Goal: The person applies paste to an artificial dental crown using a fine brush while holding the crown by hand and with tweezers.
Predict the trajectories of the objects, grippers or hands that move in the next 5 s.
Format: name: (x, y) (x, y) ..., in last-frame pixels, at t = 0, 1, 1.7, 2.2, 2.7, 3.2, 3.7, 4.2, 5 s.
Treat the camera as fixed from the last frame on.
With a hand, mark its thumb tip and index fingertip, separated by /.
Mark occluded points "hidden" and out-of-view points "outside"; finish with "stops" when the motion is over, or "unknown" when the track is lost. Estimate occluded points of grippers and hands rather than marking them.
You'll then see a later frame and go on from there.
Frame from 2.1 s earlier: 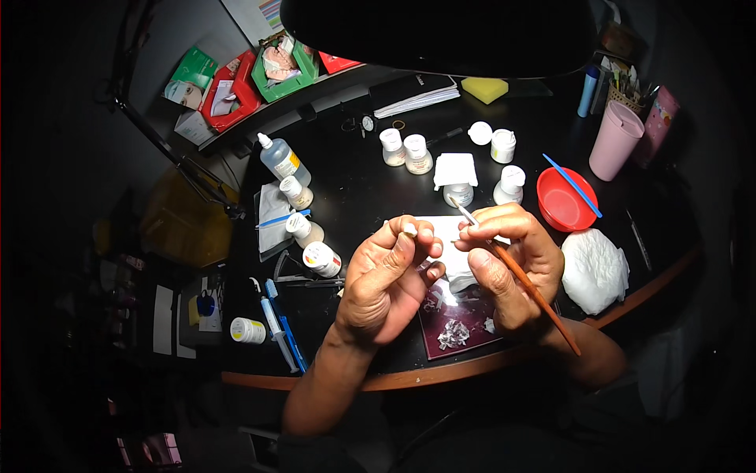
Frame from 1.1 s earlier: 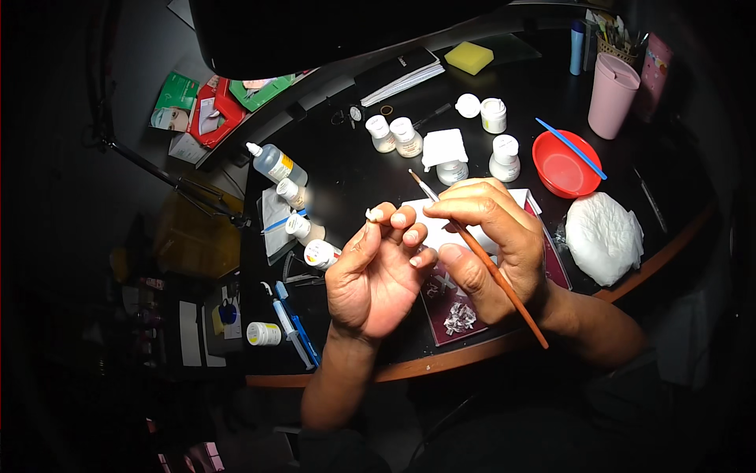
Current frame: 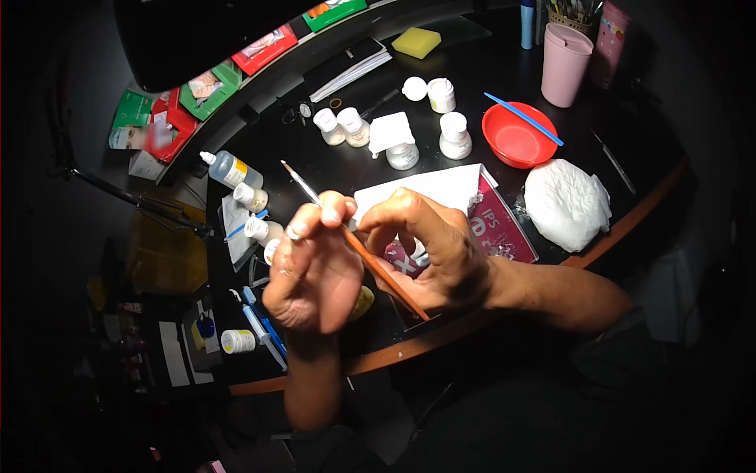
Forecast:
fine brush with orange handle: (353, 241) (203, 243) (208, 247) (213, 252) (227, 263) (295, 236) (307, 237) (317, 228) (314, 225)
small white dental crown: (292, 233) (163, 242) (173, 241) (172, 247) (187, 249) (267, 258) (286, 271) (297, 260) (298, 234)
metal locking tweezers: hidden hidden hidden hidden (184, 228) (277, 280) (304, 276) (325, 256) (308, 266)
left hand: (288, 253)/(300, 232) (163, 252)/(167, 235) (175, 249)/(182, 239) (171, 256)/(176, 244) (186, 263)/(193, 248) (255, 272)/(271, 256) (271, 277)/(294, 261) (287, 261)/(308, 254) (319, 246)/(344, 208)
right hand: (375, 252)/(371, 222) (317, 260)/(325, 250) (311, 269)/(317, 259) (288, 256)/(301, 247) (306, 135)/(304, 121) (319, 256)/(345, 247) (343, 265)/(347, 250) (353, 255)/(363, 246) (350, 238)/(364, 208)

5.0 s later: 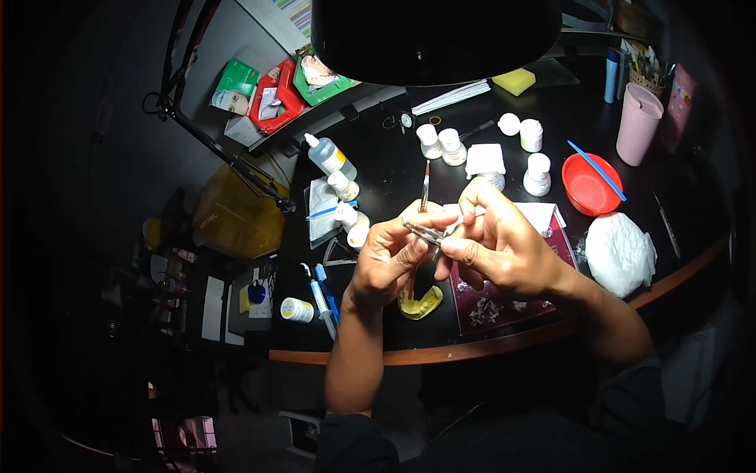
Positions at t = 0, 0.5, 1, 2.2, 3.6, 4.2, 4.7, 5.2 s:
fine brush with orange handle: (421, 220) (411, 221) (401, 231) (454, 200) (539, 185) (551, 211) (559, 245) (554, 273)
small white dental crown: (406, 223) (388, 195) (349, 188) (381, 193) hidden (475, 217) (488, 239) (496, 250)
metal locking tweezers: (438, 240) (426, 248) (403, 247) (383, 219) (447, 244) (450, 236) (452, 229) (456, 235)
left hand: (422, 238)/(447, 214) (392, 234)/(417, 230) (357, 228)/(377, 226) (405, 208)/(397, 207) (469, 246)/(470, 210) (458, 228)/(465, 215) (472, 245)/(490, 221) (475, 260)/(494, 230)
right hand: (450, 237)/(465, 217) (451, 213)/(454, 231) (431, 294)/(433, 276) (479, 264)/(483, 238) (557, 183)/(543, 172) (567, 207)/(548, 189) (543, 243)/(535, 227) (531, 262)/(525, 245)

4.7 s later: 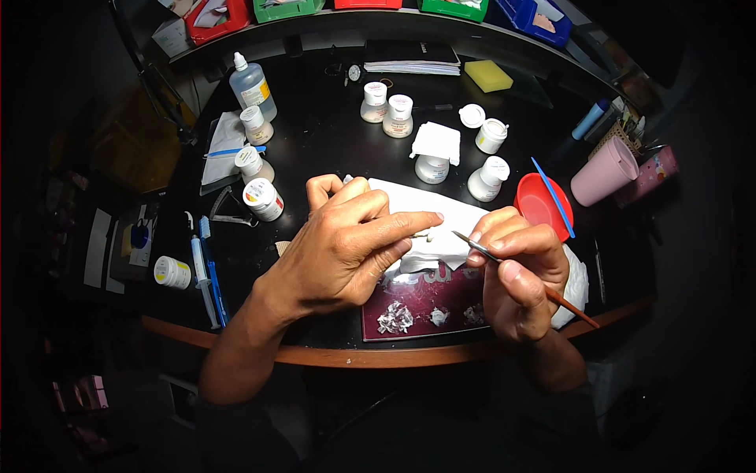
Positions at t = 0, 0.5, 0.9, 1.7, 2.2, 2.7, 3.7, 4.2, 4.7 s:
fine brush with orange handle: (523, 276) (509, 306) (502, 319) (488, 324) (490, 324) stops
small white dental crown: (426, 238) (435, 255) (436, 260) (432, 264) stops
metal locking tweezers: (384, 214) (389, 223) (391, 226) (389, 230) stops
left hand: (405, 240)/(434, 217) (405, 260)/(438, 230) (406, 264)/(437, 239) (401, 267)/(432, 236) (403, 267)/(431, 239) (400, 268)/(432, 236) (400, 270)/(430, 238) (399, 273)/(429, 238) (408, 269)/(430, 248)
right hand: (503, 266)/(502, 246) (480, 283)/(484, 265) (471, 293)/(480, 275) (451, 296)/(463, 290) (455, 295)/(466, 290) (454, 295)/(466, 292) (452, 298)/(465, 292) (454, 298)/(467, 294) (460, 297)/(472, 292)

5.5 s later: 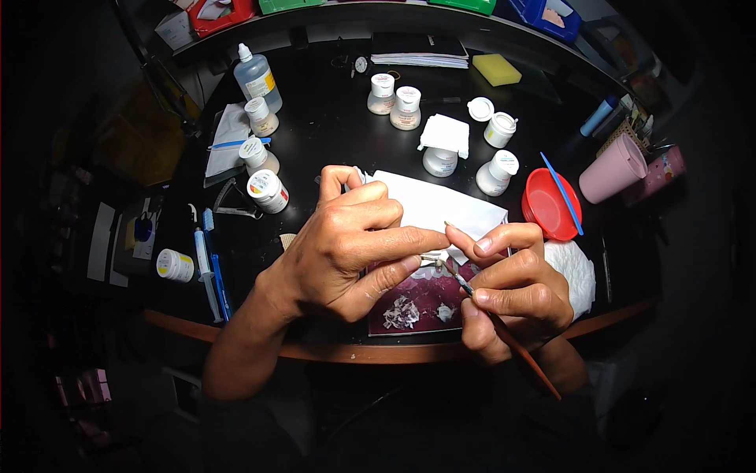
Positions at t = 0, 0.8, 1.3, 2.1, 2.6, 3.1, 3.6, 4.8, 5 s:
left hand: (408, 266)/(437, 232) (414, 262)/(438, 241) (415, 263)/(437, 240) (416, 265)/(438, 242) (411, 270)/(439, 244) (414, 269)/(440, 244) (415, 269)/(439, 247) stops

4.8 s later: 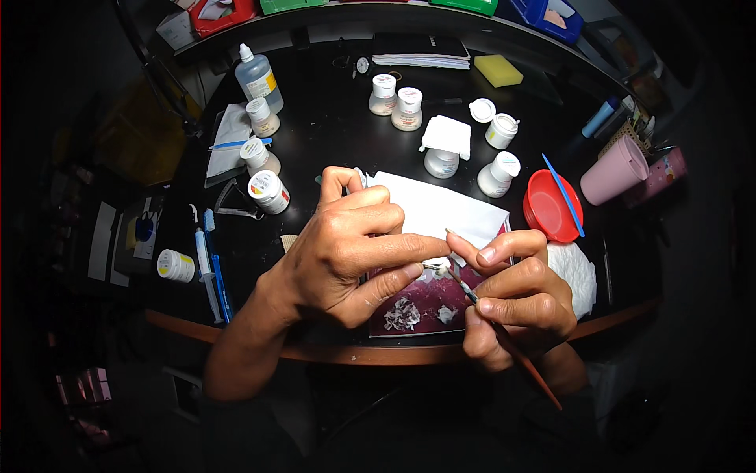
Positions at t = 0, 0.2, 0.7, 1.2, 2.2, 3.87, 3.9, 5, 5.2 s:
fine brush with orange handle: (502, 335) (501, 335) (502, 334) (500, 336) (503, 335) (624, 321) (623, 322) (454, 371) (466, 361)
small white dental crown: (443, 268) (443, 269) (445, 270) (445, 270) (449, 270) (445, 237) (445, 238) (420, 204) (402, 202)
metal locking tweezers: (386, 234) (385, 235) (386, 239) (383, 240) (387, 238) (366, 202) (366, 203) (341, 194) (327, 196)
left hand: (415, 272)/(435, 251) (415, 271)/(436, 251) (408, 274)/(434, 248) (409, 280)/(429, 251) (410, 278)/(434, 249) (413, 238)/(418, 226) (414, 238)/(418, 228) (401, 221)/(379, 201) (399, 222)/(374, 200)
right hand: (460, 303)/(478, 300) (458, 305)/(477, 302) (467, 301)/(480, 301) (464, 306)/(477, 305) (464, 303)/(481, 303) (601, 295)/(605, 293) (602, 294)/(607, 290) (436, 349)/(434, 343) (447, 340)/(447, 335)

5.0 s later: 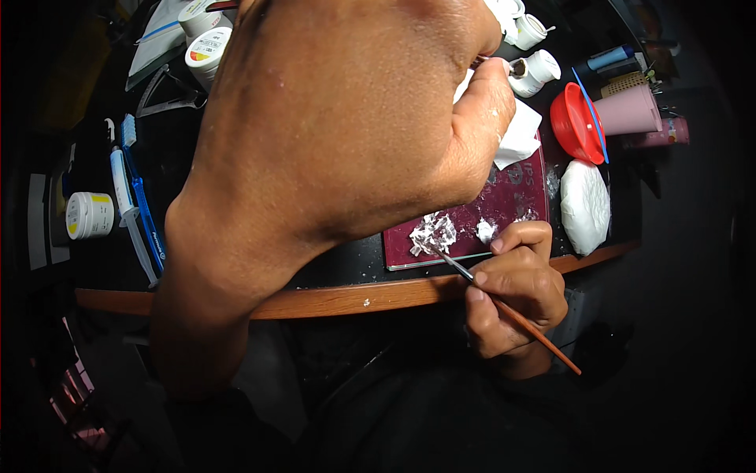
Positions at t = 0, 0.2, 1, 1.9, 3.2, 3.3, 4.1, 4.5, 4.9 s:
fine brush with orange handle: (507, 311) (522, 297) (505, 235) (525, 232) (607, 240) (603, 239) (604, 245) (603, 250) (605, 252)
small white dental crown: (519, 69) (492, 57) (481, 46) (500, 46) (523, 135) (521, 137) (523, 144) stops
metal locking tweezers: (366, 33) (342, 33) hidden hidden (429, 67) (425, 69) stops
left hand: (475, 88)/(440, 52) (478, 88)/(435, 46) (466, 86)/(431, 41) (455, 51)/(440, 39) (474, 131)/(499, 103) (474, 134)/(493, 104) (475, 140)/(486, 110) (475, 144)/(491, 113) (475, 142)/(488, 122)
right hand: (473, 281)/(481, 276) (489, 269)/(498, 264) (451, 211)/(450, 195) (472, 210)/(480, 198) (560, 189)/(594, 173) (556, 188)/(591, 177) (553, 201)/(584, 189) stops

